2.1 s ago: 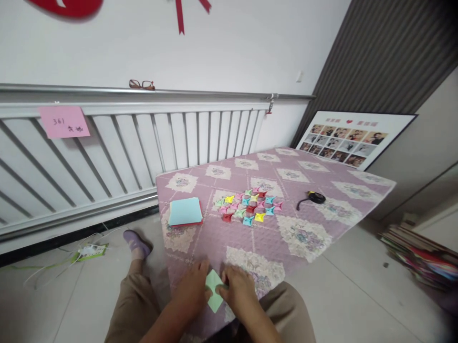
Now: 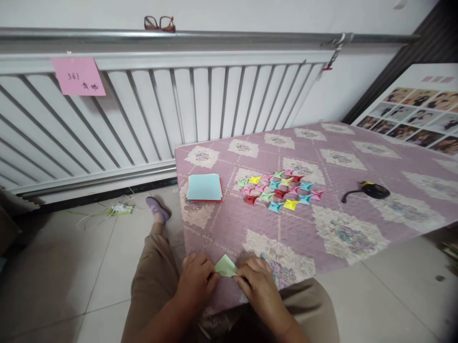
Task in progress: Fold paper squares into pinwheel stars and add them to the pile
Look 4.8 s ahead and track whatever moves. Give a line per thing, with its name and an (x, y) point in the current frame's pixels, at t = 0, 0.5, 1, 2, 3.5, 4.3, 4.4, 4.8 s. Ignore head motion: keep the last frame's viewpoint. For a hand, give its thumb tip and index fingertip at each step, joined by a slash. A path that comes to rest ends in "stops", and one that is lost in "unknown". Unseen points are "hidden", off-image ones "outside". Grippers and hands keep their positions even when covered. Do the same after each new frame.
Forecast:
left hand: (215, 272)/(213, 276) (217, 266)/(213, 271) (216, 266)/(212, 271) (216, 266)/(217, 264) (203, 257)/(210, 256) (211, 265)/(209, 265) (212, 267)/(211, 266) (228, 305)/(232, 268)
right hand: (235, 274)/(237, 278) (236, 268)/(237, 276) (235, 266)/(241, 277) (235, 267)/(241, 276) (227, 280)/(217, 272) (231, 283)/(223, 273) (233, 283)/(224, 273) (234, 286)/(224, 277)

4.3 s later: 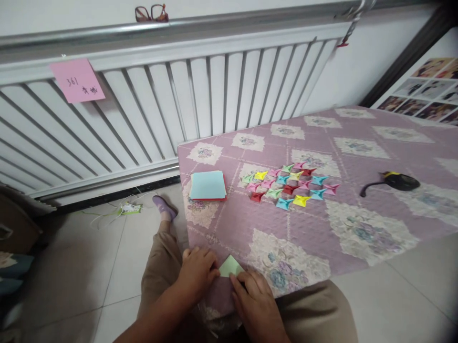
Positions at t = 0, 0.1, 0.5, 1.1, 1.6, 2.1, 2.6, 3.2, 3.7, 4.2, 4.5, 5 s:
light green paper square: (230, 268) (229, 268) (236, 266) (238, 271) (230, 272) (230, 270) (229, 269) (229, 270) (234, 269) (232, 266) (230, 263) (234, 252)
left hand: (216, 267)/(214, 266) (217, 268)/(216, 268) (235, 308)/(238, 270) (238, 317)/(242, 274) (240, 318)/(241, 274) (238, 323)/(241, 273) (238, 322)/(240, 272) (214, 318)/(215, 275) (223, 271)/(226, 274) (224, 268)/(224, 273) (224, 263)/(224, 270) (225, 256)/(233, 253)
right hand: (237, 286)/(228, 276) (238, 287)/(229, 276) (240, 289)/(230, 279) (256, 299)/(249, 284) (231, 247)/(224, 236) (230, 245)/(226, 235) (234, 259)/(229, 241) (233, 259)/(228, 242) (236, 258)/(230, 246) (237, 274)/(229, 267) (236, 268)/(233, 270) (243, 251)/(240, 259)

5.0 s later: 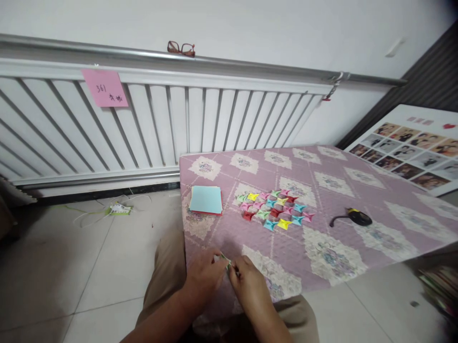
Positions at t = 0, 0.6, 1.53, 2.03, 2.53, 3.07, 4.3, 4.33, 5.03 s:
light green paper square: (228, 264) (230, 261) (238, 277) (239, 283) (231, 276) (231, 291) (238, 290) (237, 290) (244, 288)
left hand: (220, 266)/(226, 265) (224, 269)/(229, 267) (229, 280)/(237, 283) (228, 282)/(235, 288) (222, 280)/(227, 286) (222, 285)/(225, 293) (229, 285)/(239, 281) (229, 286)/(239, 283) (238, 302)/(248, 303)
right hand: (235, 264)/(231, 270) (236, 266)/(234, 274) (249, 281)/(236, 281) (247, 292)/(236, 291) (247, 291)/(237, 266) (244, 301)/(235, 280) (249, 284)/(242, 286) (250, 285)/(242, 287) (251, 302)/(241, 305)

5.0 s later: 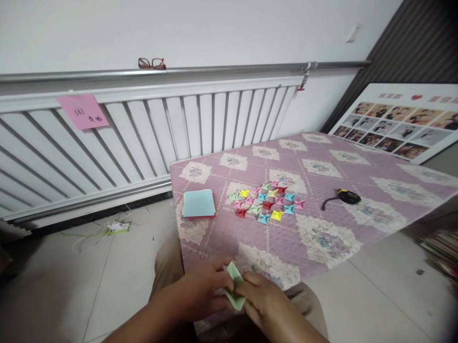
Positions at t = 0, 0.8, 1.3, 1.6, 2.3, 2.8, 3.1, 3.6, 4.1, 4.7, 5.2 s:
light green paper square: (235, 286) (236, 274) (236, 272) (237, 278) (239, 282) (239, 278) (238, 277) (235, 280) (237, 276) (237, 274) (234, 273)
left hand: (230, 301)/(239, 300) (235, 283)/(233, 262) (239, 285)/(241, 285) (239, 290)/(245, 286) (239, 294)/(247, 294) (237, 286)/(238, 291) (232, 286)/(231, 294) (225, 268)/(221, 276) (226, 279)/(222, 285) (229, 283)/(224, 286) (224, 274)/(222, 281)
right hand: (243, 298)/(233, 303) (239, 276)/(244, 287) (240, 274)/(244, 285) (244, 270)/(246, 281) (243, 269)/(249, 281) (242, 263)/(242, 263) (242, 262)/(245, 276) (237, 264)/(242, 278) (240, 260)/(243, 273) (241, 259)/(244, 272) (236, 258)/(240, 272)

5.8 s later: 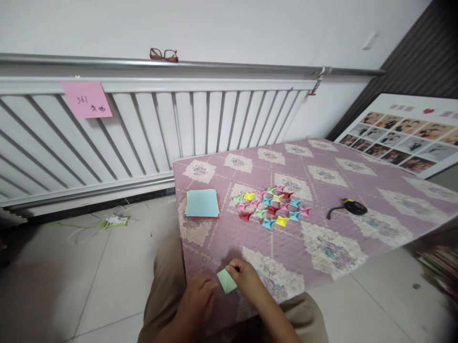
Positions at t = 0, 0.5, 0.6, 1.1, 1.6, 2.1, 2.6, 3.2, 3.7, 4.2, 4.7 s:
left hand: (209, 293)/(218, 287) (226, 306)/(231, 287) (226, 305)/(231, 288) (228, 306)/(234, 287) (228, 307)/(232, 288) (228, 309)/(232, 290) (220, 275)/(226, 272) (222, 273)/(224, 271) (224, 272)/(223, 274) (222, 277)/(219, 280) (221, 280)/(220, 282)
right hand: (226, 266)/(231, 275) (230, 263)/(231, 268) (233, 262)/(232, 266) (221, 256)/(221, 239) (227, 255)/(227, 239) (238, 265)/(234, 265) (237, 273)/(233, 271) (238, 274)/(237, 277) (236, 275)/(235, 279) (236, 280)/(235, 288) (237, 284)/(232, 286)

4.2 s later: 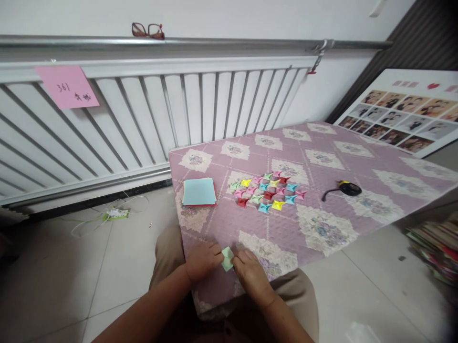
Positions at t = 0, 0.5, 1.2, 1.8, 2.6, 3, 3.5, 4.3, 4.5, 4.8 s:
left hand: (220, 259)/(218, 262) (220, 262)/(219, 263) (221, 274)/(227, 262) (219, 278)/(223, 262) (217, 270)/(222, 261) (220, 257)/(220, 252) (219, 259)/(221, 254) (222, 259)/(222, 262) (222, 264)/(221, 268) (220, 269)/(220, 272)
right hand: (234, 261)/(233, 268) (234, 264)/(230, 267) (238, 274)/(230, 263) (230, 286)/(224, 265) (232, 279)/(231, 266) (235, 260)/(235, 255) (236, 261)/(234, 255) (236, 259)/(232, 262) (235, 265)/(231, 267) (239, 272)/(231, 270)

